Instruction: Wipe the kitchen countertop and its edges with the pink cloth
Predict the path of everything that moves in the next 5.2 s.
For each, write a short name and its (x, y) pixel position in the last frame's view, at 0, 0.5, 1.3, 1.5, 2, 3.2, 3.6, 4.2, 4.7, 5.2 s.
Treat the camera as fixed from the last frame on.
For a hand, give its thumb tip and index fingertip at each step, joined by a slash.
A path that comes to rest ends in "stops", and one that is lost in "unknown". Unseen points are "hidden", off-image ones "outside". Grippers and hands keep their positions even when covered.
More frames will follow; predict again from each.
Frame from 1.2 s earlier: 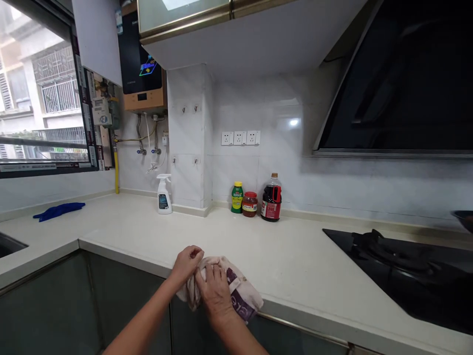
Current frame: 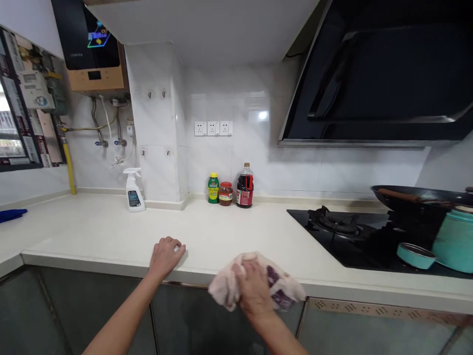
pink cloth with purple print: (255, 283) (224, 279) (341, 292) (284, 284) (321, 289) (248, 275) (289, 257) (291, 265) (257, 242) (249, 267)
right hand: (241, 282)/(235, 268) (209, 278)/(203, 269) (326, 295)/(317, 274) (272, 287)/(262, 269) (314, 294)/(300, 275) (250, 276)/(242, 253) (283, 247)/(282, 232) (277, 259)/(279, 250) (239, 243)/(247, 232) (243, 276)/(240, 260)

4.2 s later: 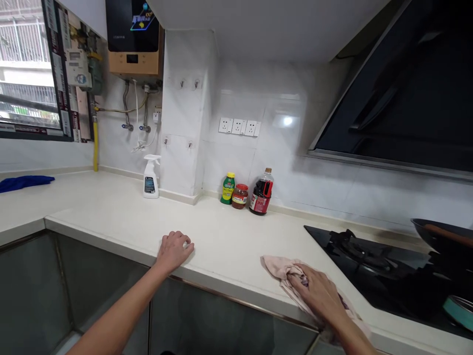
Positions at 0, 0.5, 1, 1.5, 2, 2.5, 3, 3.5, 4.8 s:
pink cloth with purple print: (307, 286) (270, 252) (260, 278) (290, 252) (282, 255) (272, 258) (267, 232) (207, 227) (176, 226)
right hand: (291, 276)/(293, 266) (250, 249)/(259, 239) (252, 286)/(250, 267) (276, 246)/(281, 242) unknown

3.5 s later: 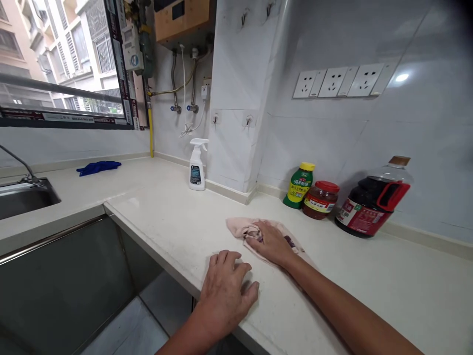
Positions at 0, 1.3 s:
pink cloth with purple print: (266, 240) (223, 232)
right hand: (251, 240)/(254, 226) (212, 236)/(213, 223)

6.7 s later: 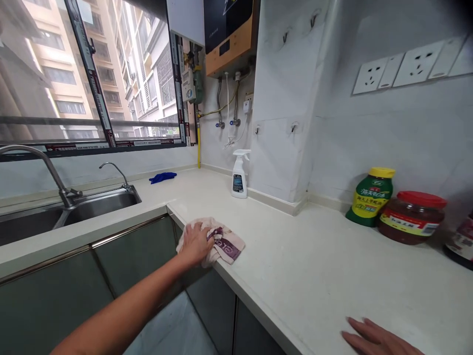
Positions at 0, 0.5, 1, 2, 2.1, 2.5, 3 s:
pink cloth with purple print: (212, 242) (220, 215) (302, 254) (281, 238) (306, 250) (374, 329) (307, 331)
left hand: (213, 238)/(211, 230) (240, 209)/(229, 205) (334, 258)/(316, 239) (316, 241)/(294, 227) (347, 255)/(321, 235) outside/(466, 340) outside/(332, 313)

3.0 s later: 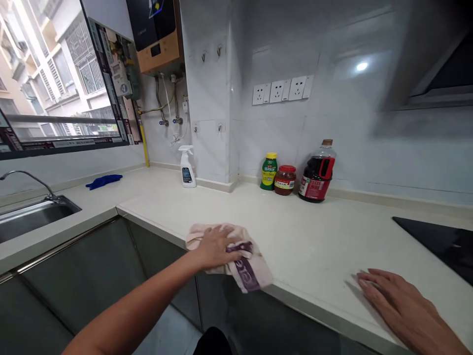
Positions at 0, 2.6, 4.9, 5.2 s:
pink cloth with purple print: (231, 254) (253, 287) hidden (243, 267)
left hand: (243, 257)/(243, 241) (246, 260)/(252, 265) unknown

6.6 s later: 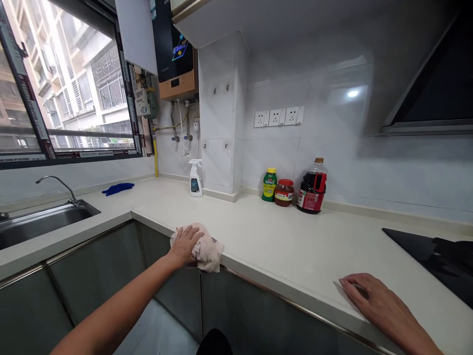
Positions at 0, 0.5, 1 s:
pink cloth with purple print: (198, 248) (255, 276) (262, 281)
left hand: (193, 259)/(203, 235) (256, 298)/(263, 261) (268, 304)/(278, 275)

